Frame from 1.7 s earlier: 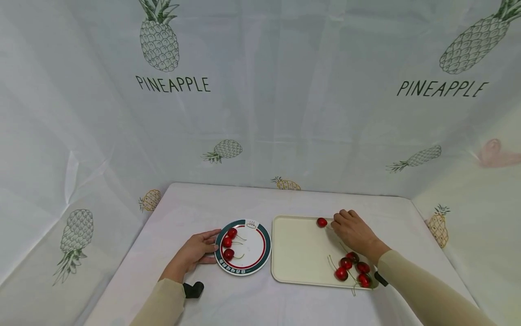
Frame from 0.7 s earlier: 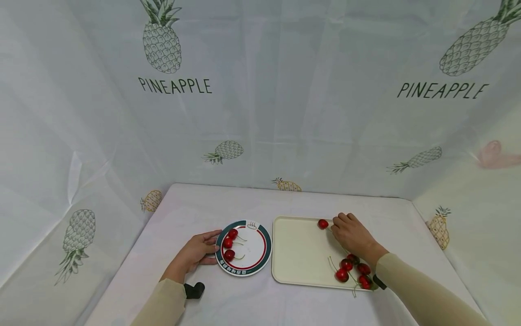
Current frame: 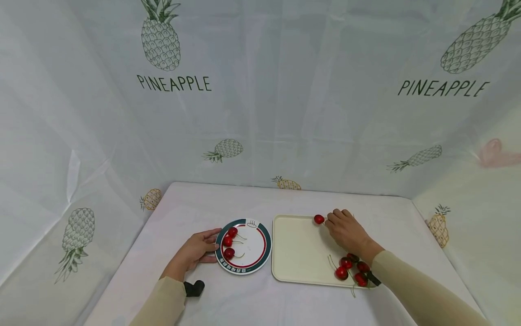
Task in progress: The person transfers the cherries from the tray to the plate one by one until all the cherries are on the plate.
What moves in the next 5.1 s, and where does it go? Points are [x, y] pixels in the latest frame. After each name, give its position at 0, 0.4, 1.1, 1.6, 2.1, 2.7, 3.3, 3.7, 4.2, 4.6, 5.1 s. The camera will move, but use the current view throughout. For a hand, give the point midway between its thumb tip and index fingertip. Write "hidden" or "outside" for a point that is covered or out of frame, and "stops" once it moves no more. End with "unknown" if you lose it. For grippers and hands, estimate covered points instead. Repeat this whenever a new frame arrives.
red cherry: [318, 219] [301, 219] [255, 234] [239, 244] stops
right hand: [334, 230] [317, 231] [270, 242] [252, 252] [250, 252] [251, 251] [292, 232] [329, 222] [345, 232] [345, 242] [336, 259]

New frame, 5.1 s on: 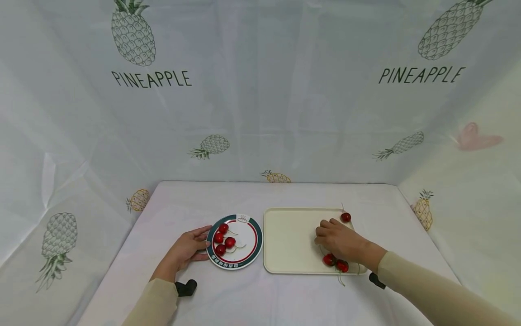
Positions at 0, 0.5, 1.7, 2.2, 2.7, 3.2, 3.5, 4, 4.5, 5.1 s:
red cherry: [329, 260] [327, 260] [303, 240] [296, 234] [283, 232] [255, 239] [237, 252] [229, 256] stops
right hand: [325, 248] [322, 251] [324, 242] [317, 237] [303, 233] [272, 239] [253, 250] [243, 253] [243, 254] [246, 249]

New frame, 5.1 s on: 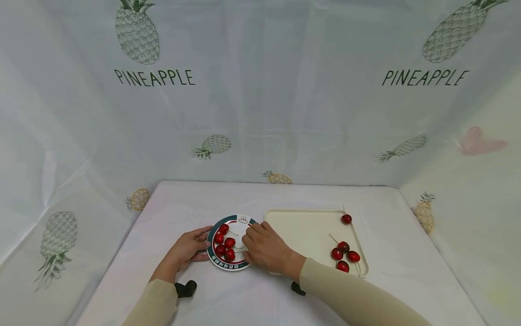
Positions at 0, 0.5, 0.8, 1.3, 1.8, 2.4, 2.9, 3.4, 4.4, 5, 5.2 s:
red cherry: [343, 266] [343, 266] [343, 266] [343, 266] [343, 266] [341, 266] [328, 260] [312, 246] [276, 227] [243, 226] [235, 230]
right hand: [247, 251] [284, 246] [322, 250] [350, 283] [350, 291] [351, 289] [347, 276] [331, 260] [292, 236] [256, 234] [248, 238]

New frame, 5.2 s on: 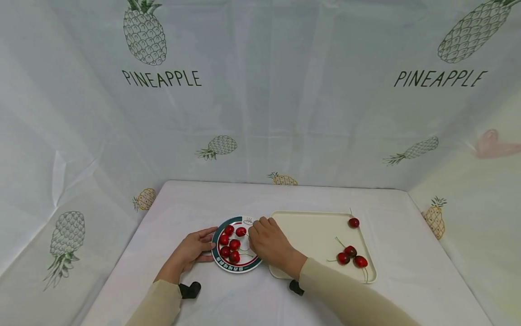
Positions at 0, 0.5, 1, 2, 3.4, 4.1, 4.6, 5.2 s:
red cherry: [360, 262] [360, 262] [360, 262] [360, 262] [360, 262] [360, 262] [358, 262] [358, 251]
right hand: [254, 240] [249, 243] [249, 245] [277, 241] [371, 277] [376, 285] [376, 285] [379, 272]

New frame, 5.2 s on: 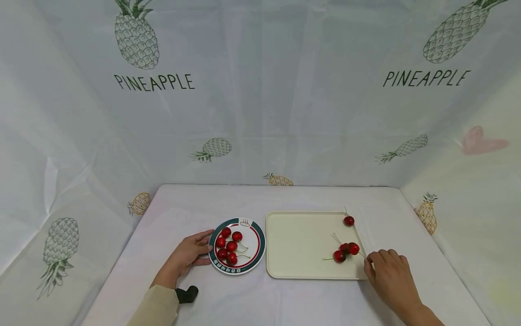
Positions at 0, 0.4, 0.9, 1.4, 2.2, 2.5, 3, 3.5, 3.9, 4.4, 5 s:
red cherry: [353, 248] [339, 235] [316, 225] [293, 220] [245, 220] [238, 223] stops
right hand: [374, 268] [360, 251] [338, 239] [312, 231] [259, 228] [251, 230] [250, 232] [251, 234] [257, 236] [292, 248] [332, 275]

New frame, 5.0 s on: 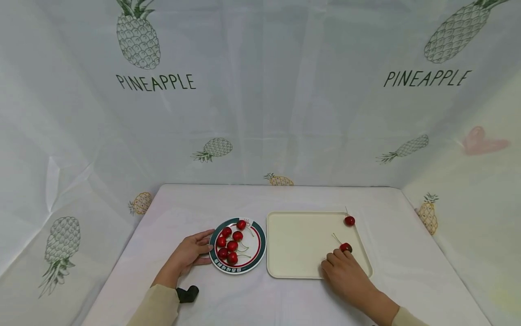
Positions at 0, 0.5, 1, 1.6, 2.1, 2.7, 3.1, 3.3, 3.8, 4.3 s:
right hand: [332, 275] [341, 279] [336, 275] [359, 272] [346, 271] [331, 264] [337, 275] [340, 272] [351, 272] [354, 273]

